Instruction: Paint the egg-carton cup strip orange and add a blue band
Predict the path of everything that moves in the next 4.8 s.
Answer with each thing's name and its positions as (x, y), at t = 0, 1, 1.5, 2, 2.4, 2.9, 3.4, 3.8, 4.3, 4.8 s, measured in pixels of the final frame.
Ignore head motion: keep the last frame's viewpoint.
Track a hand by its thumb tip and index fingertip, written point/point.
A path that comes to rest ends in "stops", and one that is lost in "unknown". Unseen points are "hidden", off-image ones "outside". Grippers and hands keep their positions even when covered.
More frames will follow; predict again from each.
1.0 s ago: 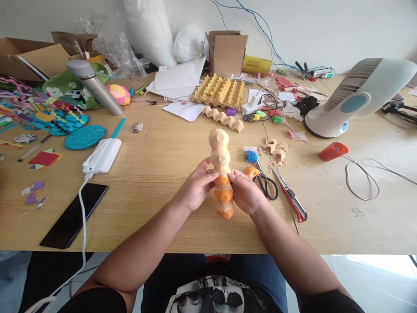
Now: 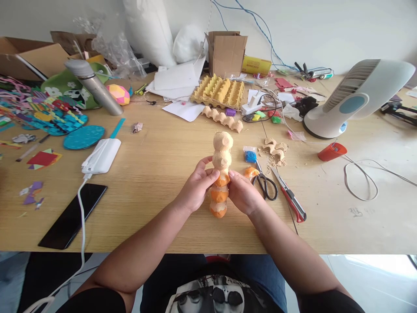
left hand: (219, 168)/(216, 159) (214, 168)/(212, 157) (219, 169)/(215, 160) (212, 166)/(219, 158) (224, 177)/(217, 154) (225, 177)/(214, 154) (222, 175)/(211, 152) (225, 178)/(212, 151) (220, 171)/(212, 153) (222, 175)/(212, 151)
right hand: (228, 171)/(224, 178) (230, 173)/(232, 177) (225, 182)/(220, 176) (229, 175)/(224, 172) (227, 177)/(222, 172) (228, 173)/(223, 174) (227, 174)/(225, 174) (225, 175)/(225, 178) (222, 182)/(225, 179) (231, 177)/(227, 177)

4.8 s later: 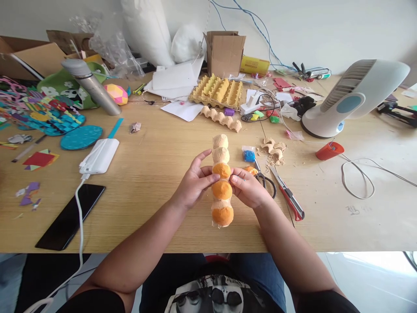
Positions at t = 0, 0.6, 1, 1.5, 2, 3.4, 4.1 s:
right hand: (230, 176)/(226, 176) (224, 172)/(230, 181) (225, 174)/(228, 180) (230, 170)/(232, 182) (232, 169)/(232, 178) (231, 168)/(228, 174) (229, 167)/(226, 172)

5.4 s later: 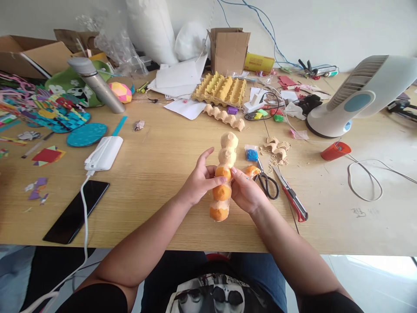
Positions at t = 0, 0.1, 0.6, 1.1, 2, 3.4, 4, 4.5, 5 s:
left hand: (227, 177)/(212, 149) (226, 176)/(212, 149) (222, 171)/(221, 156) (220, 168)/(221, 160) (219, 168)/(225, 161) (223, 176)/(223, 159) (226, 179)/(222, 157) (224, 176)/(222, 157) (223, 176)/(223, 157)
right hand: (232, 166)/(226, 172) (231, 166)/(226, 174) (231, 167)/(225, 173) (225, 175)/(224, 173) (223, 176)/(229, 184) (229, 170)/(227, 179) (225, 176)/(227, 181) (228, 171)/(228, 179) (231, 169)/(223, 179)

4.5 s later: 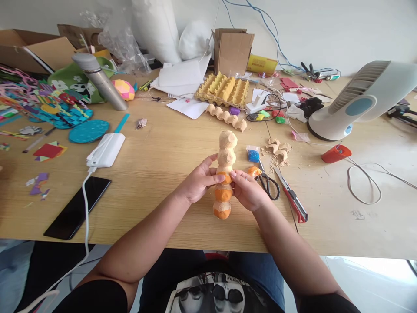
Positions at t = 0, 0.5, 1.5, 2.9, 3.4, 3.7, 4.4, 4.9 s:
left hand: (226, 175)/(224, 157) (226, 175)/(225, 157) (225, 174)/(225, 152) (222, 167)/(221, 158) (224, 167)/(220, 156) (217, 160)/(223, 158) (224, 173)/(225, 157) (228, 175)/(225, 157)
right hand: (231, 171)/(229, 179) (233, 169)/(225, 179) (239, 165)/(227, 172) (227, 175)/(227, 181) (222, 178)/(225, 183) (229, 175)/(228, 178) stops

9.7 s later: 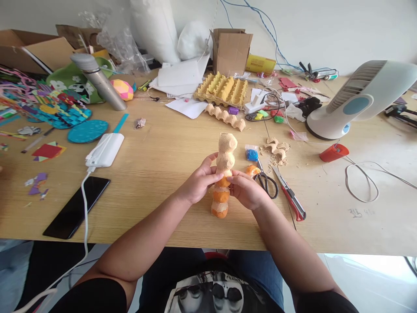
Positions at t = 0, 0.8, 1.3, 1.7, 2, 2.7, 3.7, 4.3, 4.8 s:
egg-carton cup strip, partly orange: (223, 179) (223, 175) (218, 174) (221, 177) (222, 178) (224, 179) (223, 177) (226, 173) (227, 171)
left hand: (225, 173)/(223, 155) (220, 165)/(221, 153) (215, 163)/(221, 155) (219, 167)/(223, 160) (220, 170)/(223, 158) (222, 172)/(224, 161) (220, 167)/(225, 158) (218, 163)/(222, 153) (225, 176)/(216, 147)
right hand: (225, 177)/(225, 178) (230, 171)/(227, 175) (229, 193)/(222, 173) (228, 177)/(225, 177) (229, 175)/(229, 179) (229, 169)/(227, 178) (236, 166)/(229, 176) (234, 166)/(229, 170) (235, 168)/(232, 171)

